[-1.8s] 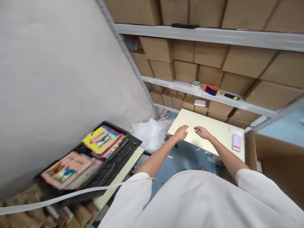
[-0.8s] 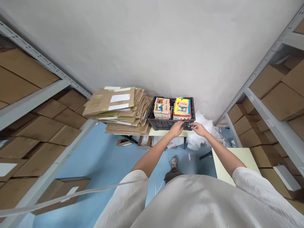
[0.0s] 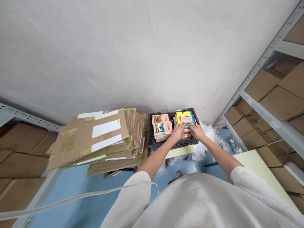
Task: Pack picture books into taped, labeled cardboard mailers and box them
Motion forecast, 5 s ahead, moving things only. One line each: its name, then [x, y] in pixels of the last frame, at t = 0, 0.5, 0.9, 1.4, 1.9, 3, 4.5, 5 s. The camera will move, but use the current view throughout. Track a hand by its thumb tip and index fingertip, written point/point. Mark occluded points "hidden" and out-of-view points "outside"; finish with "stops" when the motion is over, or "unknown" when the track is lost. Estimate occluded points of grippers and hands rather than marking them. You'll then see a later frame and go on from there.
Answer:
small pink picture book: [186, 120] [200, 122] [237, 139] [263, 165] [257, 166] [258, 170] [255, 167] [253, 165]
left hand: [183, 131]/[186, 127] [197, 128]/[200, 125] [231, 145]/[235, 142] [253, 168]/[260, 167] [243, 166]/[249, 168] [246, 165]/[251, 165] [250, 164]/[250, 164] [240, 167]/[246, 171]
right hand: [192, 131]/[187, 127] [204, 129]/[201, 125] [239, 148]/[236, 143] [263, 175]/[259, 168] [252, 177]/[251, 171] [259, 173]/[258, 173] [260, 169]/[257, 168] [247, 174]/[246, 169]

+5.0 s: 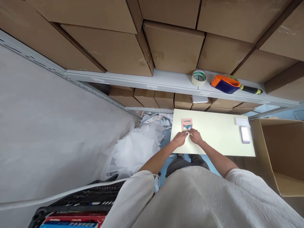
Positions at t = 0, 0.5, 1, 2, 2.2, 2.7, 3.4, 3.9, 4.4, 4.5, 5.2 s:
small pink picture book: [187, 125] [181, 118] stops
black and yellow utility knife: [251, 90] [251, 90] [251, 90] [251, 90] [251, 90] [251, 90] [244, 90] [252, 117] [235, 133] [235, 133] [237, 138]
left hand: [184, 138]/[189, 134] [178, 134]/[181, 126] [176, 133]/[179, 124] [185, 149]/[186, 139] [191, 156]/[192, 146] [202, 152]/[204, 141] [197, 129]/[200, 121] [207, 134]/[210, 128] [206, 141]/[207, 136] [206, 142]/[207, 137] [203, 133]/[204, 128]
right hand: [191, 135]/[187, 131] [184, 136]/[181, 125] [183, 133]/[180, 124] [198, 146]/[194, 138] [204, 153]/[199, 144] [219, 140]/[216, 130] [247, 94]/[244, 88] [248, 121]/[249, 118] [233, 137]/[233, 136] [233, 136]/[233, 135] [230, 92]/[229, 83]

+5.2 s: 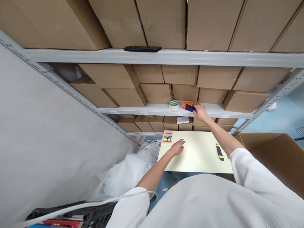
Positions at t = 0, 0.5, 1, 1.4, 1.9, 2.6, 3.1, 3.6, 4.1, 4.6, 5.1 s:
orange and blue tape dispenser: [190, 106] [193, 110] [210, 148] [212, 151] stops
translucent white foam sheet: hidden hidden hidden hidden hidden hidden hidden [130, 171] [125, 171] [135, 159] [163, 155]
left hand: [182, 147]/[185, 143] [178, 148]/[181, 143] [186, 155]/[190, 151] [185, 157]/[189, 153] [180, 158]/[182, 152] [143, 177]/[144, 169] [137, 179]/[136, 173] [140, 174]/[139, 171] [140, 175]/[138, 171] [146, 167]/[147, 160] [172, 161]/[174, 156]
right hand: [194, 111]/[193, 106] [197, 116]/[196, 113] [210, 153]/[211, 151] [211, 156]/[211, 155] [205, 149]/[204, 148] [155, 160]/[154, 162] [145, 162]/[143, 164] [144, 163]/[143, 163] [136, 164]/[134, 165] [151, 154]/[149, 152] [187, 152]/[186, 148]

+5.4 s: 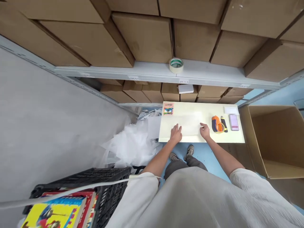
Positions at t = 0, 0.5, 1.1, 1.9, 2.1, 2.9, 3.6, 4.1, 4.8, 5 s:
small pink picture book: [168, 109] [168, 109] [168, 110] [173, 110] [180, 113] [188, 125] [191, 123] [191, 123] [182, 122] [180, 123]
left hand: [180, 134]/[181, 127] [181, 136]/[183, 129] [169, 120]/[169, 115] [168, 115]/[170, 111] [174, 120]/[176, 115] [186, 135]/[188, 129] [188, 136]/[191, 128] [186, 134]/[191, 128] [179, 127]/[180, 127] [176, 128]/[176, 127]
right hand: [201, 128]/[199, 124] [196, 132]/[193, 128] [175, 118]/[174, 115] [178, 114]/[179, 113] [183, 120]/[185, 118] [200, 130]/[203, 128] [196, 129]/[194, 126] [195, 130]/[192, 127] [185, 123]/[183, 127] [185, 127]/[184, 128]

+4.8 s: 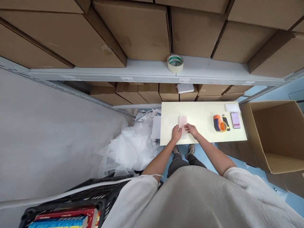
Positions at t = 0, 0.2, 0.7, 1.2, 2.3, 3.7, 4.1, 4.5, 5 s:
small pink picture book: [183, 122] [182, 124] [185, 124] [197, 122] [188, 123] stops
black and yellow utility knife: [226, 122] [226, 122] [226, 122] [226, 122] [226, 122] [214, 114] [186, 125] [179, 121] [179, 127]
translucent white foam sheet: [178, 125] [177, 126] [181, 126] [195, 125] [187, 125] stops
left hand: [180, 128]/[181, 128] [177, 129]/[177, 128] [182, 132]/[181, 126] [191, 129]/[194, 126] [204, 128]/[208, 127] [200, 127]/[203, 125] [174, 135]/[177, 132] [167, 137]/[170, 133] [168, 138]/[170, 134]
right hand: [186, 123]/[185, 128] [187, 128]/[186, 128] [190, 128]/[191, 125] [200, 123]/[200, 122] [219, 128]/[217, 126] [215, 117]/[213, 115] [186, 127]/[188, 130] [179, 124]/[180, 123] [178, 130]/[180, 130]

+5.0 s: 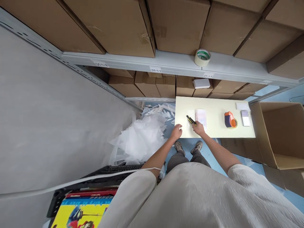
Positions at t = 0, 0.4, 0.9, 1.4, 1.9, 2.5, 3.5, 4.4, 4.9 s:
small pink picture book: [201, 117] [201, 117] [201, 117] [201, 117] [201, 117] [200, 117] [201, 117] [190, 117] [189, 118]
black and yellow utility knife: [191, 120] [192, 131] [197, 127] [209, 125] [243, 91] [246, 67] [251, 68] stops
translucent white foam sheet: [199, 118] [199, 118] [199, 118] [199, 118] [199, 118] [200, 119] [200, 119] [190, 119] [189, 121]
left hand: [181, 130]/[183, 127] [181, 132]/[183, 129] [181, 132]/[183, 129] [185, 130]/[187, 127] [195, 122]/[197, 121] [199, 120]/[201, 118] [200, 125]/[200, 121] [186, 123]/[187, 120] [184, 125]/[185, 121]
right hand: [191, 124]/[192, 124] [194, 135]/[194, 134] [198, 128]/[199, 132] [209, 128]/[207, 128] [248, 95]/[240, 93] [250, 71]/[246, 68] [205, 120]/[204, 119] [196, 122]/[196, 121] [195, 123]/[194, 122]

